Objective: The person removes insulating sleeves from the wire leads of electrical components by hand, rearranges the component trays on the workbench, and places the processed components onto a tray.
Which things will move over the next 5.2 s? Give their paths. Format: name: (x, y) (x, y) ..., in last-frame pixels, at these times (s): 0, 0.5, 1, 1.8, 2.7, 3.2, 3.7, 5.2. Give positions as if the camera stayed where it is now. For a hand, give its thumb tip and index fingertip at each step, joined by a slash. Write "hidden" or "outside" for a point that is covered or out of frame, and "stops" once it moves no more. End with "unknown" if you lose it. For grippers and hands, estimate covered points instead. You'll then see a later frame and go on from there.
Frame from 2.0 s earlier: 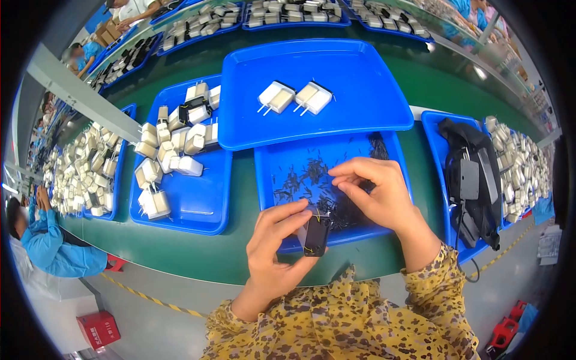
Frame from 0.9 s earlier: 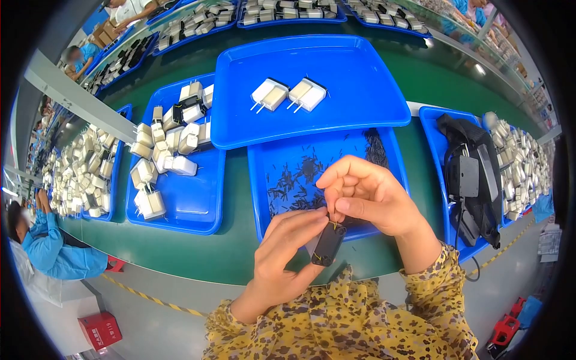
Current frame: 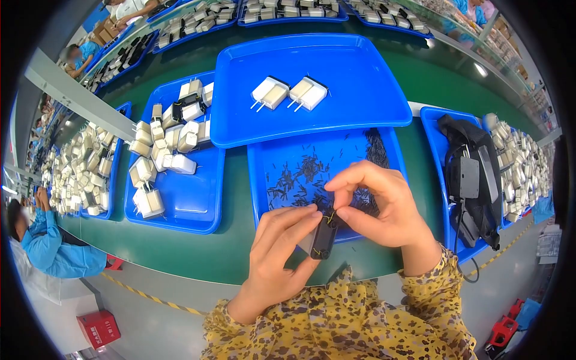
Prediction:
white plug charger with black end and wire leads: (321, 235) (323, 239) (322, 235) (321, 232) (313, 229) (317, 234) (310, 229) (269, 185)
left hand: (322, 249)/(317, 215) (318, 254)/(325, 220) (306, 247)/(326, 216) (308, 242)/(322, 212) (305, 236)/(316, 214) (303, 244)/(318, 217) (295, 240)/(307, 210) (269, 204)/(266, 160)
right hand: (340, 209)/(330, 188) (352, 217)/(334, 200) (344, 220)/(326, 198) (339, 208)/(326, 184) (339, 212)/(325, 185) (337, 216)/(326, 190) (333, 211)/(324, 174) (354, 257)/(358, 253)

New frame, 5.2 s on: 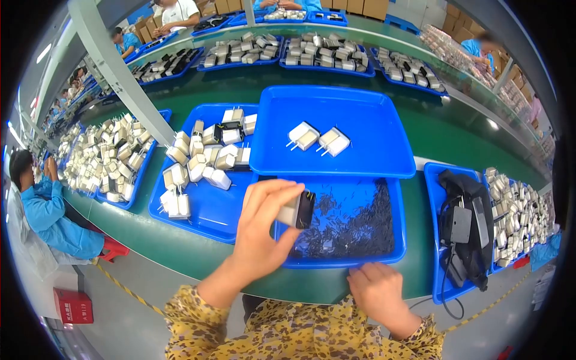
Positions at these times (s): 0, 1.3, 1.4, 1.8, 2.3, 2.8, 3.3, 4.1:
white plug charger with black end and wire leads: (297, 209) (298, 151) stops
white plug charger with black end and wire leads: (219, 179) (219, 179) (219, 179) (263, 193) (332, 194) (330, 205) (335, 213) (336, 214)
left hand: (295, 224)/(302, 189) (278, 233)/(272, 220) (234, 193)/(226, 173) (264, 206)/(253, 187) (335, 223)/(316, 190) (325, 222)/(317, 195) (327, 224)/(319, 202) (328, 225)/(320, 203)
right hand: (353, 282)/(356, 278) (368, 280)/(371, 281) (381, 260)/(385, 260) (375, 196)/(373, 194) (352, 160)/(352, 157) (356, 160)/(353, 156) (347, 160)/(342, 159) (343, 162)/(339, 155)

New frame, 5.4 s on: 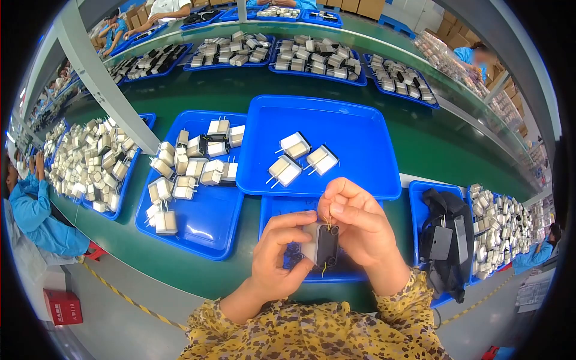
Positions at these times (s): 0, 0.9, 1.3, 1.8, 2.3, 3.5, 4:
white plug charger with black end and wire leads: (320, 244) (302, 240) (303, 240) (292, 236) (292, 228) (308, 251) (304, 249)
left hand: (313, 255)/(306, 237) (295, 252)/(298, 237) (292, 250)/(303, 238) (292, 248)/(283, 230) (292, 257)/(267, 211) (309, 267)/(303, 227) (304, 262)/(298, 219)
right hand: (333, 205)/(330, 193) (325, 224)/(325, 216) (330, 226)/(331, 223) (324, 231)/(313, 211) (313, 244)/(310, 213) (309, 234)/(306, 227) (308, 249)/(299, 238)

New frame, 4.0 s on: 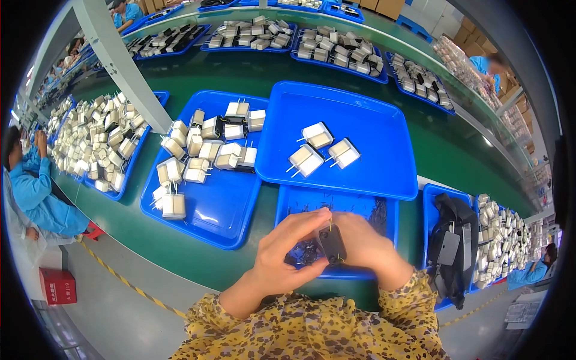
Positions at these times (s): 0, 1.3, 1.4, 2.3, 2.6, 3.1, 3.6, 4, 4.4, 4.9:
white plug charger with black end and wire leads: (330, 244) (336, 246) (337, 247) (340, 251) (339, 250) (334, 245) (331, 245) (327, 243) (322, 230) (349, 197)
left hand: (325, 257)/(325, 213) (331, 263)/(333, 216) (331, 266)/(332, 218) (331, 268)/(335, 222) (330, 267)/(334, 221) (328, 258)/(335, 219) (327, 258)/(334, 220) (329, 255)/(331, 219) (321, 246)/(315, 207) (325, 249)/(315, 196)
right hand: (325, 244)/(316, 231) (347, 206)/(345, 197) (349, 209)/(343, 202) (345, 215)/(345, 206) (345, 220)/(344, 212) (337, 233)/(342, 222) (345, 227)/(346, 223) (340, 227)/(341, 224) (351, 229)/(337, 209) (362, 196)/(363, 173)

